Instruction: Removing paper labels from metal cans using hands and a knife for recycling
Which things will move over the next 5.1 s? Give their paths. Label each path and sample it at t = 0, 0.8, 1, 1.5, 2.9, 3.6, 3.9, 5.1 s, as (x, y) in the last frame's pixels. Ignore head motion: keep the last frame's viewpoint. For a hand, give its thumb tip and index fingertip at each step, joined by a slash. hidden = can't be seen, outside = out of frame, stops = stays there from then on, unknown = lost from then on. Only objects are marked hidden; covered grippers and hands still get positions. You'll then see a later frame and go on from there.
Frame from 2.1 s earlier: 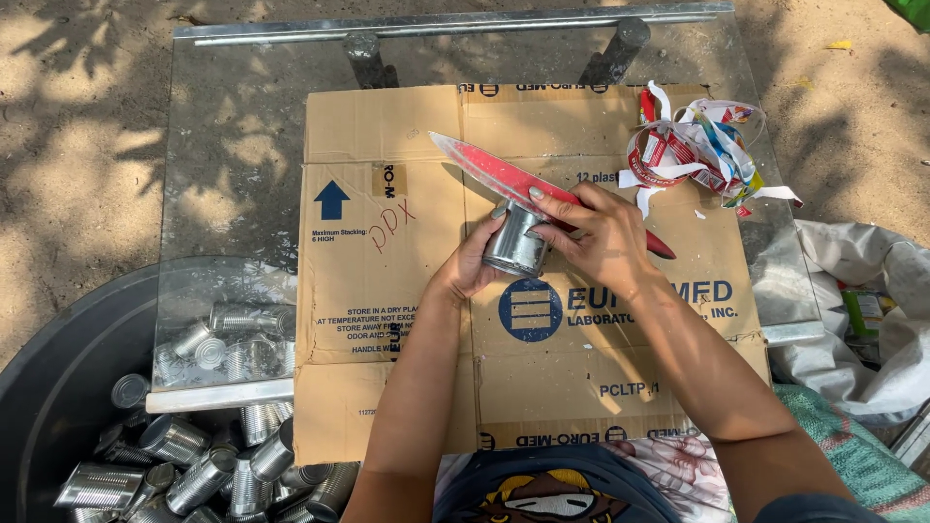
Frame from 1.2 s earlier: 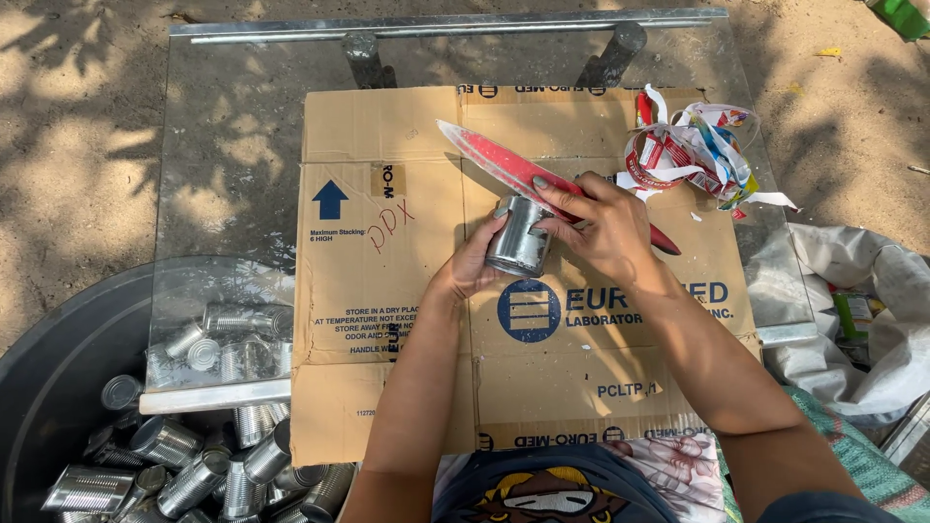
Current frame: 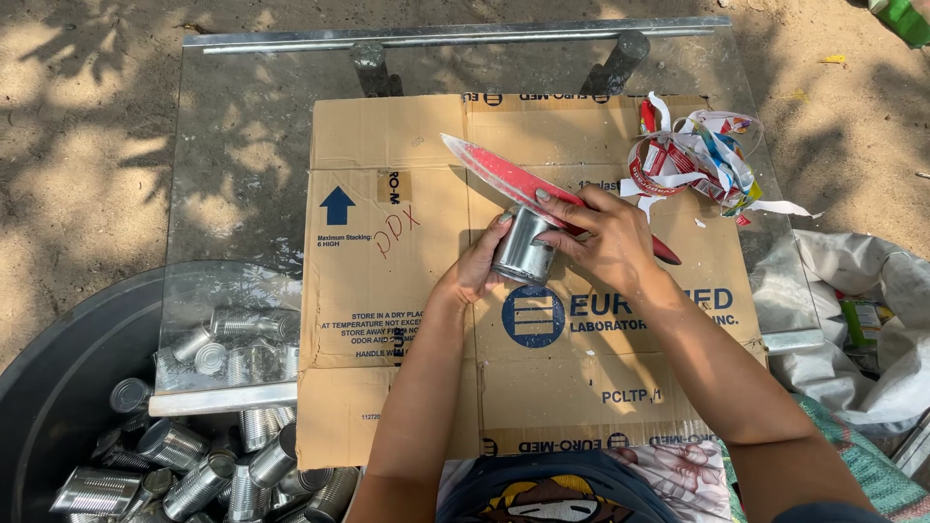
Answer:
red kitchen knife: (557, 198) (563, 195) (563, 197) (552, 206) (554, 219) (557, 215) (558, 218) (547, 214)
right hand: (544, 238)/(539, 202) (542, 242)/(548, 194) (544, 240)/(546, 195) (538, 254)/(538, 208) (538, 255)/(536, 219) (538, 256)/(531, 214) (541, 255)/(530, 218) (524, 262)/(538, 214)

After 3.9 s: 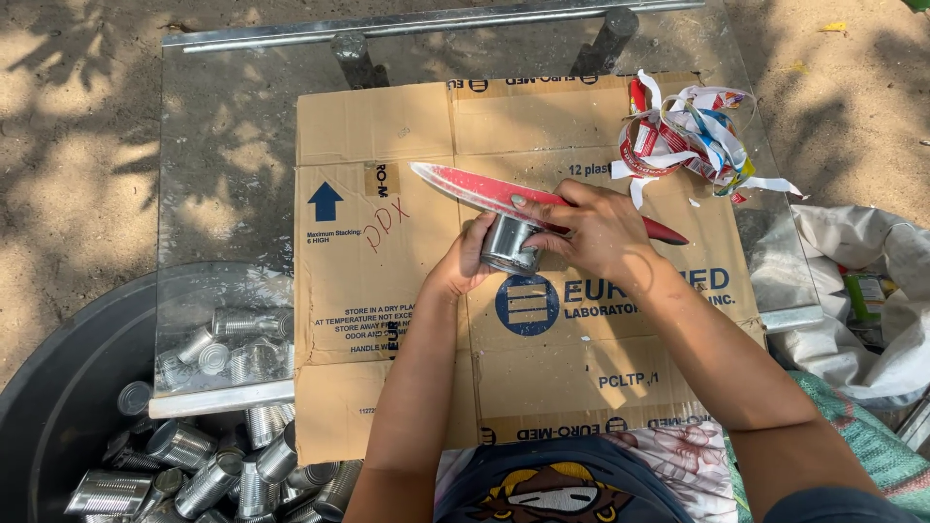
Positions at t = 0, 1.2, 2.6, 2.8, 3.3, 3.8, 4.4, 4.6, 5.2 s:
right hand: (531, 243)/(519, 206) (514, 251)/(525, 201) (516, 262)/(523, 206) (511, 283)/(521, 209) (512, 269)/(526, 204) (516, 264)/(525, 211) stops

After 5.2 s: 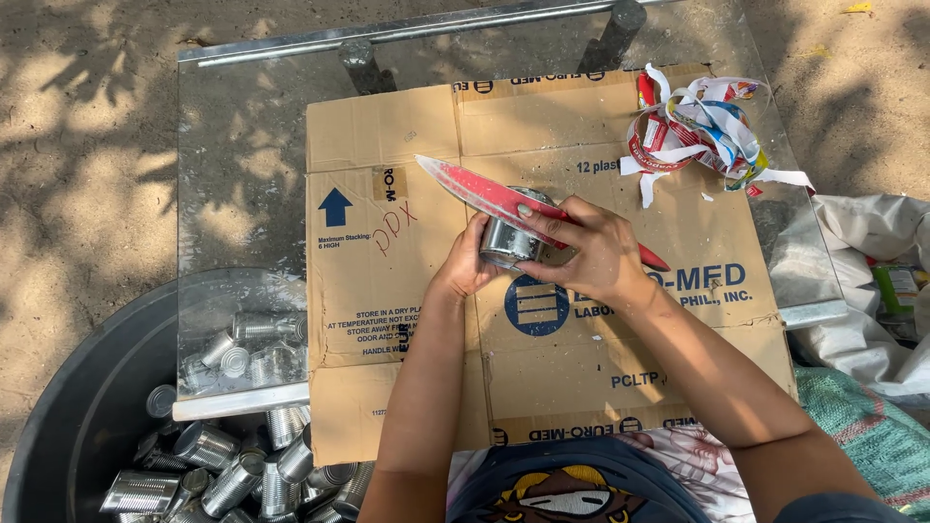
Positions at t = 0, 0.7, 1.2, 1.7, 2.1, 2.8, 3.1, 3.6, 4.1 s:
red kitchen knife: (539, 212) (540, 205) (547, 210) (545, 217) (546, 211) (531, 224) (529, 227) (534, 214) (532, 230)
right hand: (523, 263)/(524, 212) (526, 268)/(525, 207) (527, 270)/(524, 211) (526, 266)/(519, 215) (525, 270)/(516, 212) (509, 261)/(509, 223) (517, 260)/(515, 228) (517, 257)/(524, 212) (523, 259)/(515, 233)

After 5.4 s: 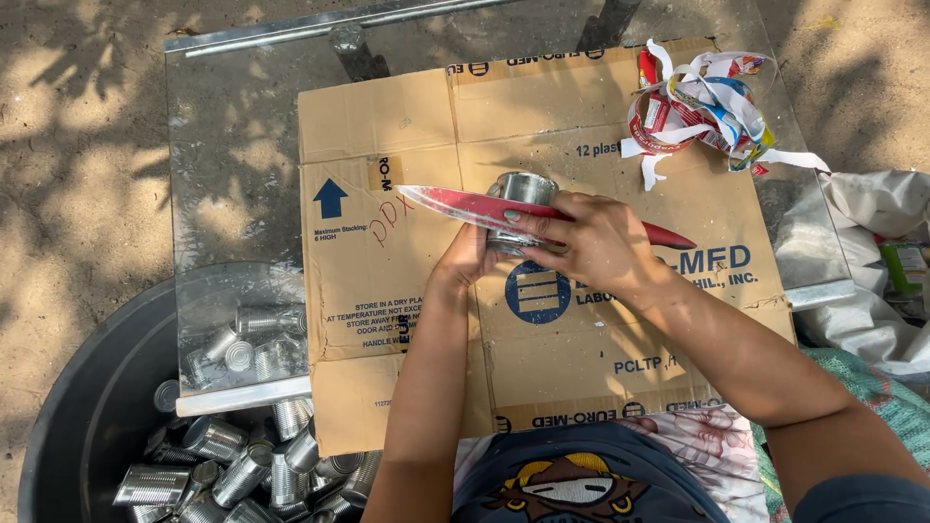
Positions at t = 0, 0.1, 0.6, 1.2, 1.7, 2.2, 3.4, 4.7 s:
silver metal can: (520, 214) (519, 217) (520, 217) (500, 208) (499, 192) (487, 202) (497, 206) (507, 215)
red kitchen knife: (542, 218) (545, 206) (537, 222) (537, 211) (599, 178) (590, 178) stops
left hand: (492, 200)/(515, 211) (488, 203)/(511, 212) (494, 201)/(518, 211) (468, 190)/(503, 190) (468, 199)/(484, 178) (454, 199)/(476, 184) (473, 206)/(482, 186) (486, 216)/(494, 191)
right hand: (525, 249)/(514, 222) (523, 250)/(518, 212) (523, 258)/(513, 225) (534, 245)/(527, 211) (554, 186)/(561, 143) (530, 200)/(519, 186) (534, 187)/(521, 171) (534, 173)/(513, 161)

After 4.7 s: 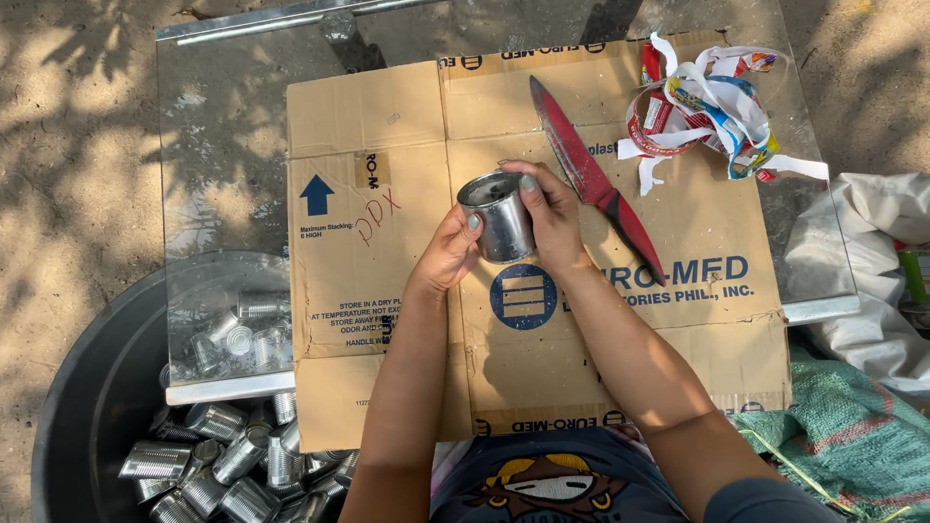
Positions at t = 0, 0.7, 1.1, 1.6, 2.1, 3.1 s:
silver metal can: (497, 216) (489, 205) (487, 208) (497, 217) (516, 221) (314, 374)
left hand: (478, 215)/(489, 187) (461, 195)/(474, 174) (450, 194)/(475, 176) (489, 224)/(481, 192) (527, 271)/(488, 190) (301, 400)/(280, 377)
right hand: (521, 177)/(500, 163) (498, 211)/(514, 154) (525, 200)/(516, 169) (502, 226)/(516, 165) (569, 190)/(564, 177) (339, 376)/(321, 341)

